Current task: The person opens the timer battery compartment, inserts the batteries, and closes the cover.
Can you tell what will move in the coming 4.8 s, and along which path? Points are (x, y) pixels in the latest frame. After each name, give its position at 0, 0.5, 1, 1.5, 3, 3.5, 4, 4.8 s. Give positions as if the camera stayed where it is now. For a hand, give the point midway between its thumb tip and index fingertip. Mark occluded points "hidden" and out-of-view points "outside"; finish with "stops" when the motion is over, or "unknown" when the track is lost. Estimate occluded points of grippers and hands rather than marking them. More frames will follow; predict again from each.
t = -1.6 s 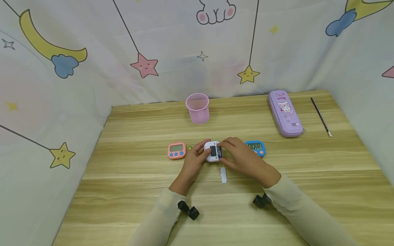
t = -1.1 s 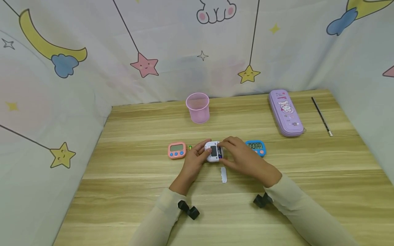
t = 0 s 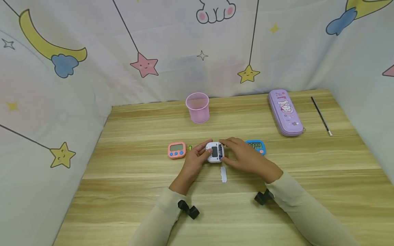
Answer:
right hand: (216, 149) (216, 149) (215, 149) (216, 149) (219, 170) (220, 171) (221, 171) (220, 165)

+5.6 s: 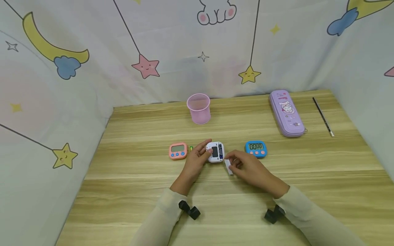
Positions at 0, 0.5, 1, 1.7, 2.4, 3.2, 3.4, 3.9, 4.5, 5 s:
white battery cover: (228, 167) (226, 160) (222, 152) stops
right hand: (223, 162) (221, 155) (218, 148) stops

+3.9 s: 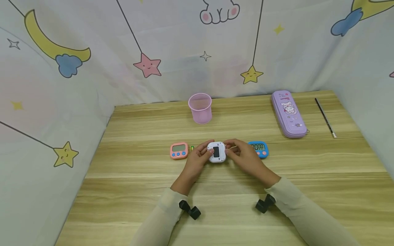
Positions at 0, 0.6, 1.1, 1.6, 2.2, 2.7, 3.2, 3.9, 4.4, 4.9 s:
white digital timer: (217, 152) (217, 152) (217, 152) (216, 152) (217, 152) (216, 152) (216, 151) (215, 150) (218, 142) (217, 143)

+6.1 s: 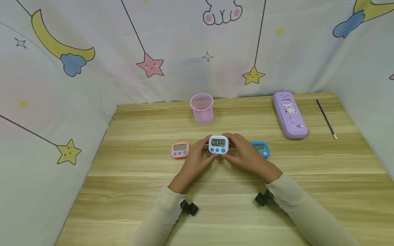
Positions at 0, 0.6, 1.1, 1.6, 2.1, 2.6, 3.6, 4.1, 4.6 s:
white digital timer: (219, 144) (221, 146) (224, 148) (222, 148) (223, 147) (223, 148) (227, 150) stops
left hand: (211, 145) (212, 147) (198, 144) (181, 144) (180, 148) (181, 148) (180, 148) (181, 147) (185, 146)

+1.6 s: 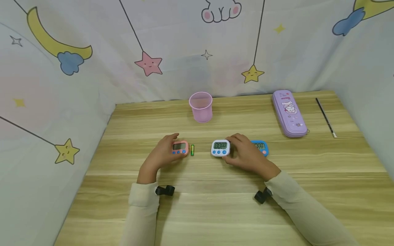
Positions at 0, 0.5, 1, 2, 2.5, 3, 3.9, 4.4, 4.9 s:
pink digital timer: (180, 148) (180, 149) (180, 148) (179, 148) (180, 147) (184, 146) (209, 148) (214, 148) (216, 147)
left hand: (179, 144) (179, 148) (180, 147) (179, 147) (180, 146) (184, 145) (206, 147) (210, 147) (212, 145)

